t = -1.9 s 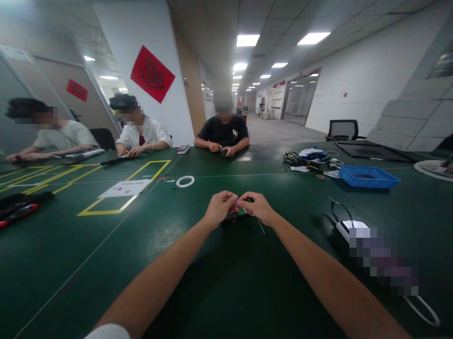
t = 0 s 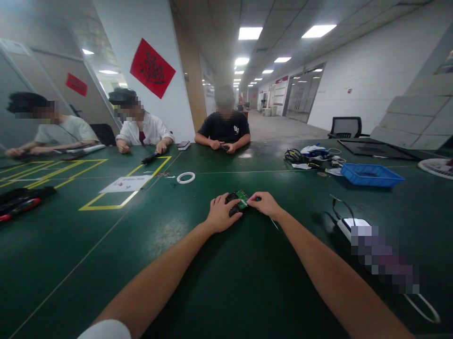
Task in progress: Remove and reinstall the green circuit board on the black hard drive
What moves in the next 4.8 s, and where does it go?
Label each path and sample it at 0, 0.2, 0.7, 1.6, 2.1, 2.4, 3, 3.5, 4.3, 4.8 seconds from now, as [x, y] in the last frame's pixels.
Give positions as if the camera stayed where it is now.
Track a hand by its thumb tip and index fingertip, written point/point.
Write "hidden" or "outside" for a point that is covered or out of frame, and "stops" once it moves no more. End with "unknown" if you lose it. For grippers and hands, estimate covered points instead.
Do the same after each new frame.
screwdriver with dark green handle: [270, 218] [271, 218] [269, 217] [264, 186] [262, 188] [257, 188] stops
right hand: [247, 202]/[250, 202] [247, 202]/[250, 202] [247, 203]/[250, 202] [262, 181]/[264, 171] [259, 188]/[266, 172] [255, 189]/[264, 174] [252, 190]/[261, 176] stops

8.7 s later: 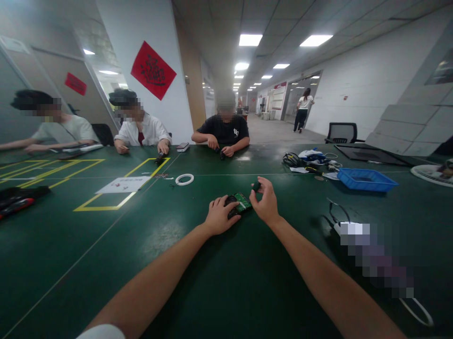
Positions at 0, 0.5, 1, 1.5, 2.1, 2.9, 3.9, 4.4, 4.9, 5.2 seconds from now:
screwdriver with dark green handle: [254, 189] [254, 190] [253, 190] [253, 190] [253, 190] [253, 190] [253, 190] [254, 190] [275, 198] [274, 199]
right hand: [253, 191]/[258, 179] [253, 190]/[258, 180] [252, 192]/[257, 180] [251, 192]/[256, 181] [252, 192]/[257, 180] [251, 193]/[256, 182] [252, 193]/[257, 179] [251, 191]/[260, 180] [272, 191]/[281, 185] [270, 193]/[278, 186]

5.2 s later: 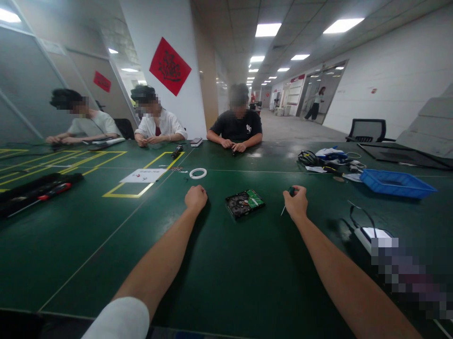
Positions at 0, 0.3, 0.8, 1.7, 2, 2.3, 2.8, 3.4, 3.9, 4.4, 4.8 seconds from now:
black hard drive with green circuit board: [245, 203] [245, 203] [245, 203] [249, 203] [250, 202] [248, 203] [246, 203] [246, 215] stops
screwdriver with dark green handle: [289, 198] [289, 198] [289, 197] [289, 198] [290, 197] [290, 197] [288, 197] [267, 208] [275, 192] [261, 185] [259, 186]
left hand: [204, 190]/[204, 191] [204, 190]/[204, 192] [208, 191]/[206, 192] [251, 202]/[250, 204] [251, 203]/[252, 205] [250, 201]/[252, 202] [236, 189]/[237, 191] [232, 213]/[234, 190] [238, 225]/[241, 202] stops
right hand: [285, 191]/[293, 185] [284, 192]/[293, 186] [285, 192]/[293, 186] [285, 192]/[292, 186] [285, 192]/[292, 186] [285, 192]/[292, 186] [283, 191]/[290, 186] [263, 195]/[266, 191] [269, 181]/[273, 176] [255, 185]/[263, 175] [253, 187]/[260, 177]

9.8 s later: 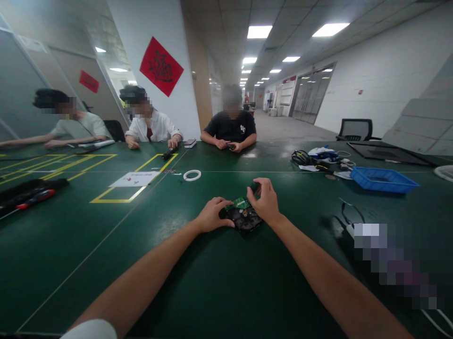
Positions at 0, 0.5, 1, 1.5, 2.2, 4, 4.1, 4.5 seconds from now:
black hard drive with green circuit board: [243, 216] [243, 216] [243, 215] [243, 216] [238, 211] [144, 195] hidden hidden
screwdriver with dark green handle: [253, 189] [252, 189] [252, 189] [253, 190] hidden [270, 206] stops
left hand: [234, 227]/[235, 203] [234, 226]/[235, 203] [234, 227]/[235, 203] [234, 227]/[235, 203] [213, 195]/[211, 190] [147, 176]/[153, 186] unknown
right hand: [250, 189]/[254, 180] [248, 190]/[255, 179] [249, 191]/[253, 178] [249, 190]/[253, 179] [230, 225]/[246, 200] [260, 194]/[260, 195] stops

